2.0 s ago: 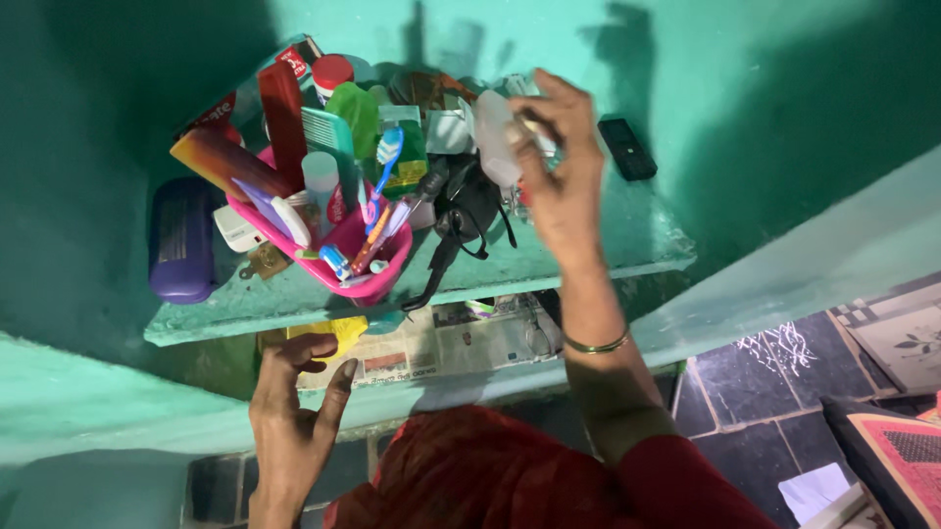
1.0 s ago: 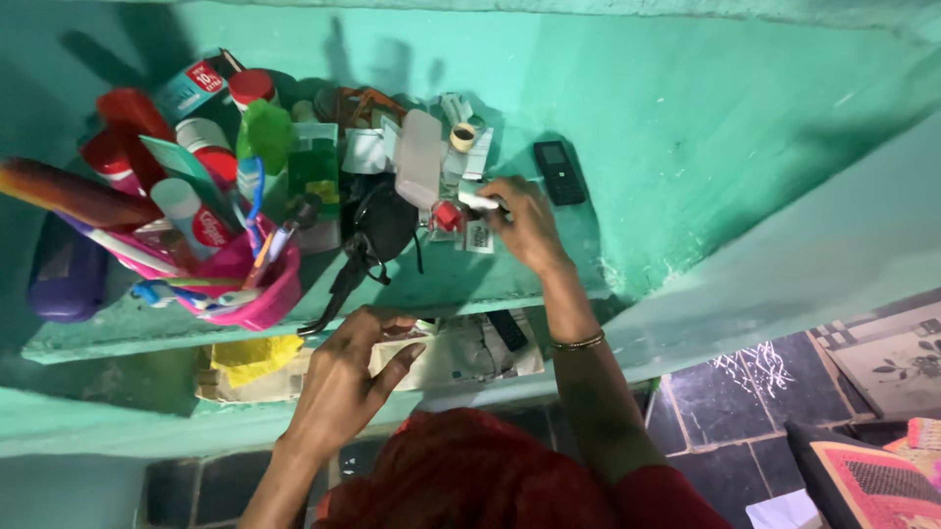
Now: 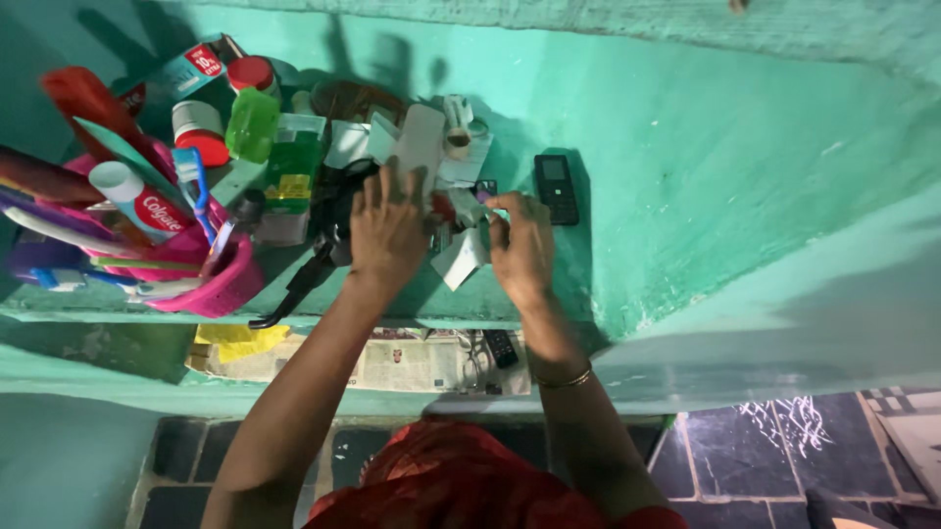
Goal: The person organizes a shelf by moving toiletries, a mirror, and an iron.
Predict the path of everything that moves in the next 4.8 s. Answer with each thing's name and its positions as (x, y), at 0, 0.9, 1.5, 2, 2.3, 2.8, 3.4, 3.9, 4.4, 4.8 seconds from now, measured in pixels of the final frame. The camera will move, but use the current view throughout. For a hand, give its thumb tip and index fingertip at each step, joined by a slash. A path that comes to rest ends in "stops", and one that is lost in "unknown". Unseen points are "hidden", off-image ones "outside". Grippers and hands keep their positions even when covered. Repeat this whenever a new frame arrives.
orange open square plastic frame: (373, 100) (373, 100) (388, 108) (413, 117) (444, 76) (465, 169) (457, 230) (369, 308) (235, 408) (101, 488)
translucent white plastic case: (419, 147) (471, 153) (477, 165) (477, 165) (477, 165) (477, 165) (477, 165) (477, 165) hidden hidden
small red packet: (441, 207) (523, 192) (523, 192) (523, 192) hidden hidden hidden hidden hidden hidden
left hand: (436, 219)/(415, 166) (470, 233)/(480, 206) (380, 115)/(360, 93) (405, 99)/(391, 97) (408, 84)/(401, 65) (416, 186)/(412, 174) (422, 261)/(424, 248) (297, 378)/(287, 358) outside outside
right hand: (496, 218)/(493, 202) (482, 224)/(485, 199) (475, 226)/(474, 208) (472, 224)/(474, 205) (484, 211)/(497, 184) (504, 204)/(510, 182) (483, 227)/(486, 208) (376, 321)/(377, 309) (162, 446)/(157, 438) outside

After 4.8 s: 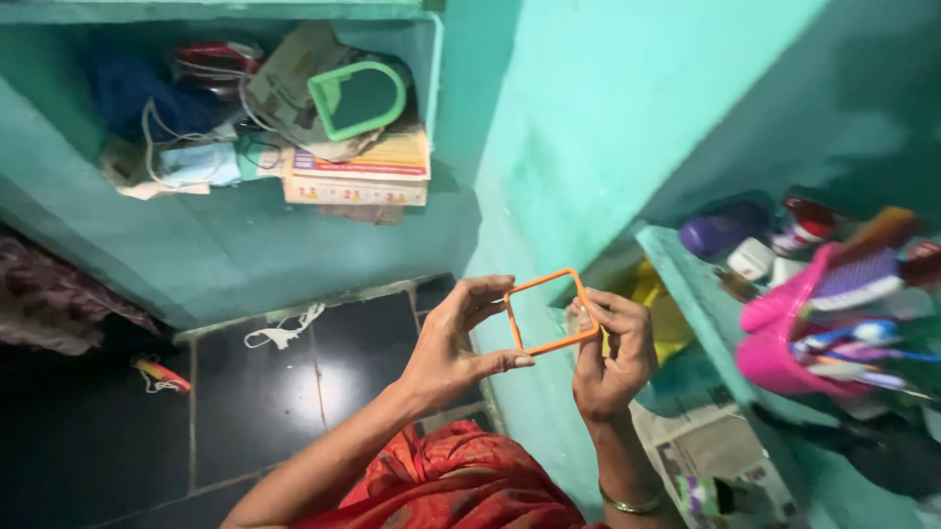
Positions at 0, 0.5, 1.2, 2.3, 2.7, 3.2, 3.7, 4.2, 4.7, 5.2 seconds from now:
orange open square plastic frame: (553, 313) (366, 227) (270, 110) outside outside outside outside outside outside outside
left hand: (530, 366)/(508, 285) (354, 280)/(303, 211) (261, 150)/(210, 92) outside outside outside outside outside outside outside
right hand: (587, 313)/(591, 304) (411, 234)/(410, 215) (319, 127)/(317, 112) outside outside outside outside outside outside outside

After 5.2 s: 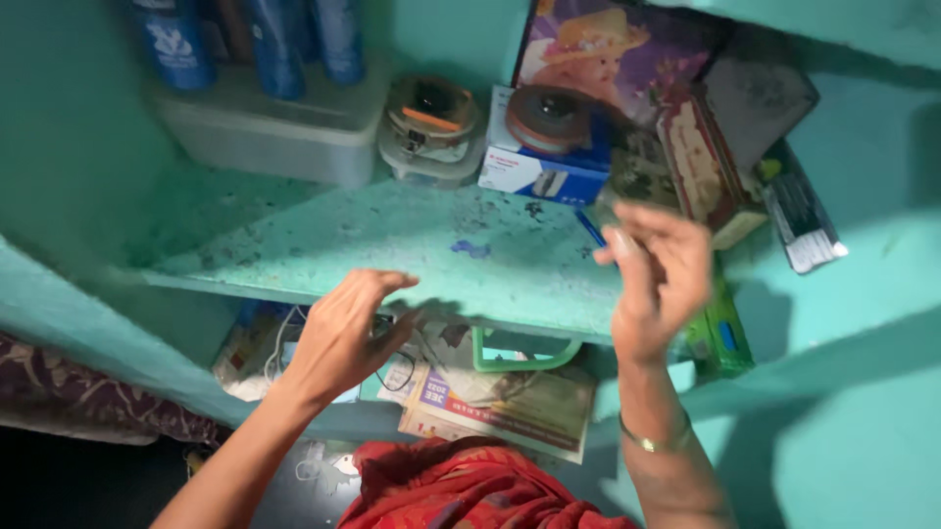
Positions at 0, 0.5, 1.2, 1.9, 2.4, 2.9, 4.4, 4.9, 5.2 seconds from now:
left hand: (408, 318)/(404, 279) (434, 414)/(423, 376) outside/(501, 495) outside outside outside unknown
right hand: (624, 236)/(641, 218) (788, 415)/(809, 412) outside outside outside outside unknown

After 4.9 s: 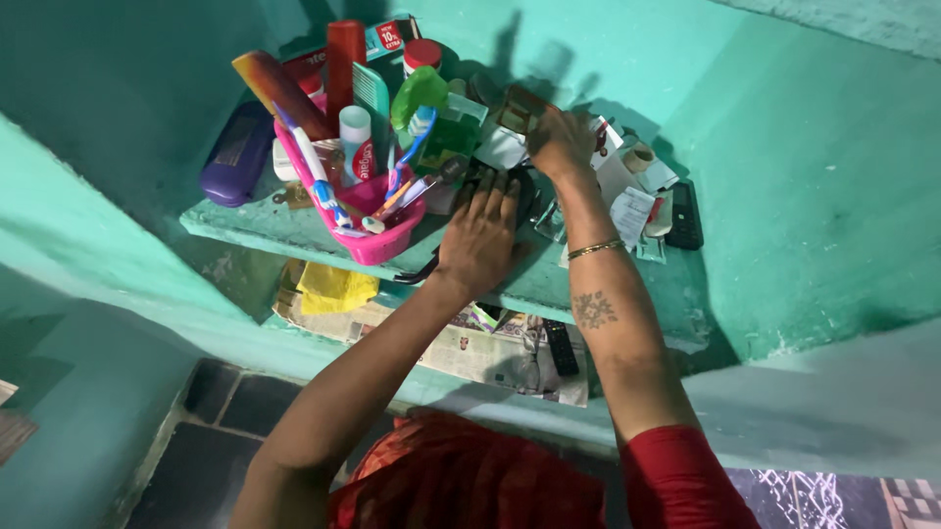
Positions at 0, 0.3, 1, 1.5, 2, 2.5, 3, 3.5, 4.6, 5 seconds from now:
orange plastic frame with three compartments: (522, 110) (534, 111) (529, 107) (486, 93) (492, 81) (518, 36) (569, 31) (386, 302) outside outside
left hand: (529, 246)/(511, 178) (531, 247)/(512, 180) (532, 244)/(512, 180) (533, 246)/(513, 181) (532, 245)/(515, 182) (527, 242)/(512, 182) (524, 240)/(507, 187) (396, 396)/(369, 352) outside outside
right hand: (534, 123)/(540, 112) (529, 129)/(545, 124) (548, 134)/(547, 124) (511, 100)/(505, 105) (525, 106)/(515, 95) (553, 63)/(544, 54) (600, 103)/(599, 80) (450, 351)/(449, 343) outside outside

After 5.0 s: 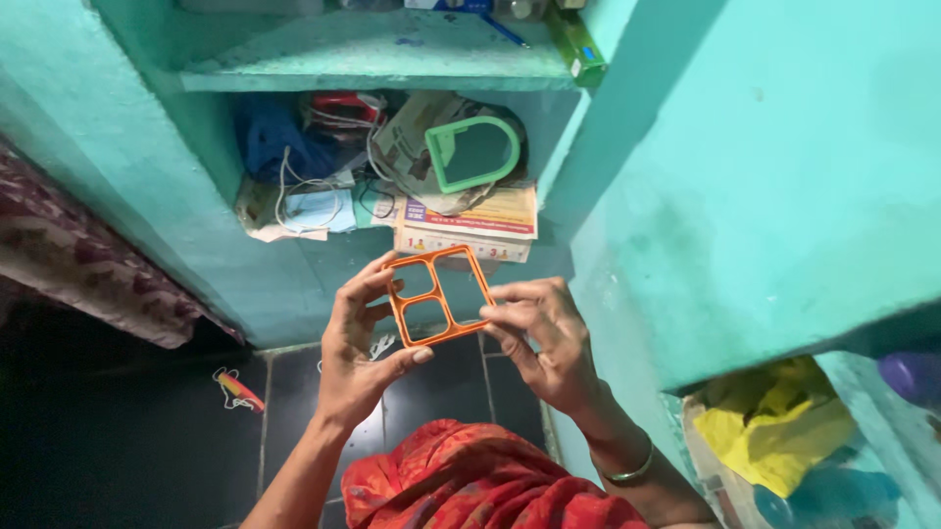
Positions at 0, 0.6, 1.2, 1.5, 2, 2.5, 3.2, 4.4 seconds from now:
orange plastic frame with three compartments: (441, 295) (401, 189) outside outside outside outside outside hidden
left hand: (432, 355)/(391, 275) (406, 254)/(353, 186) outside outside outside outside outside (169, 276)/(167, 271)
right hand: (490, 328)/(490, 311) (458, 221)/(459, 202) outside outside outside outside outside (342, 249)/(331, 237)

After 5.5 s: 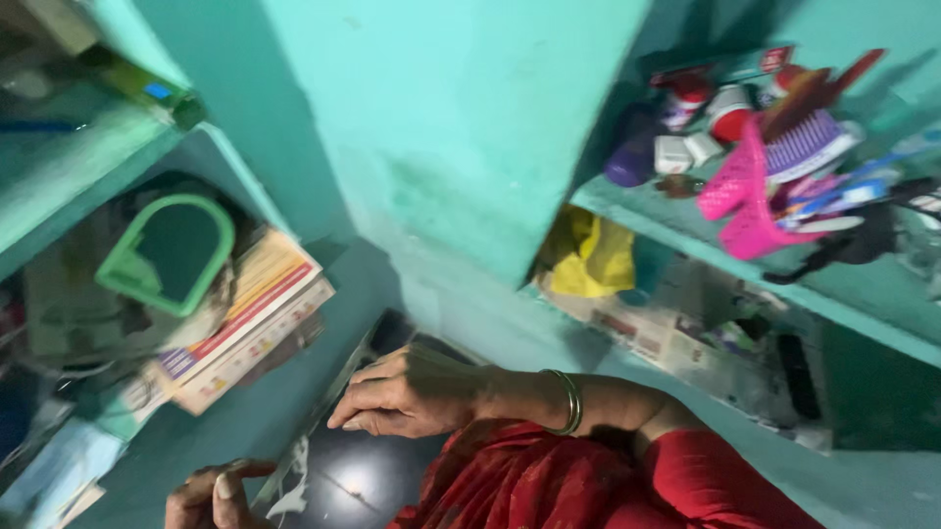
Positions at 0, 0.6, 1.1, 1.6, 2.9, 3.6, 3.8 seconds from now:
black round pan-like object with handle: (856, 238) (856, 238) (856, 238) (856, 201) (887, 202) outside outside
left hand: (218, 472)/(227, 478) (464, 329)/(461, 339) (604, 285)/(603, 288) (760, 301)/(760, 258) (810, 272)/(814, 238) (795, 346)/(816, 309) (772, 339)/(796, 304)
right hand: (356, 432)/(340, 423) (613, 315)/(597, 298) (775, 237)/(771, 224) (837, 215)/(839, 205) outside/(937, 236) outside outside

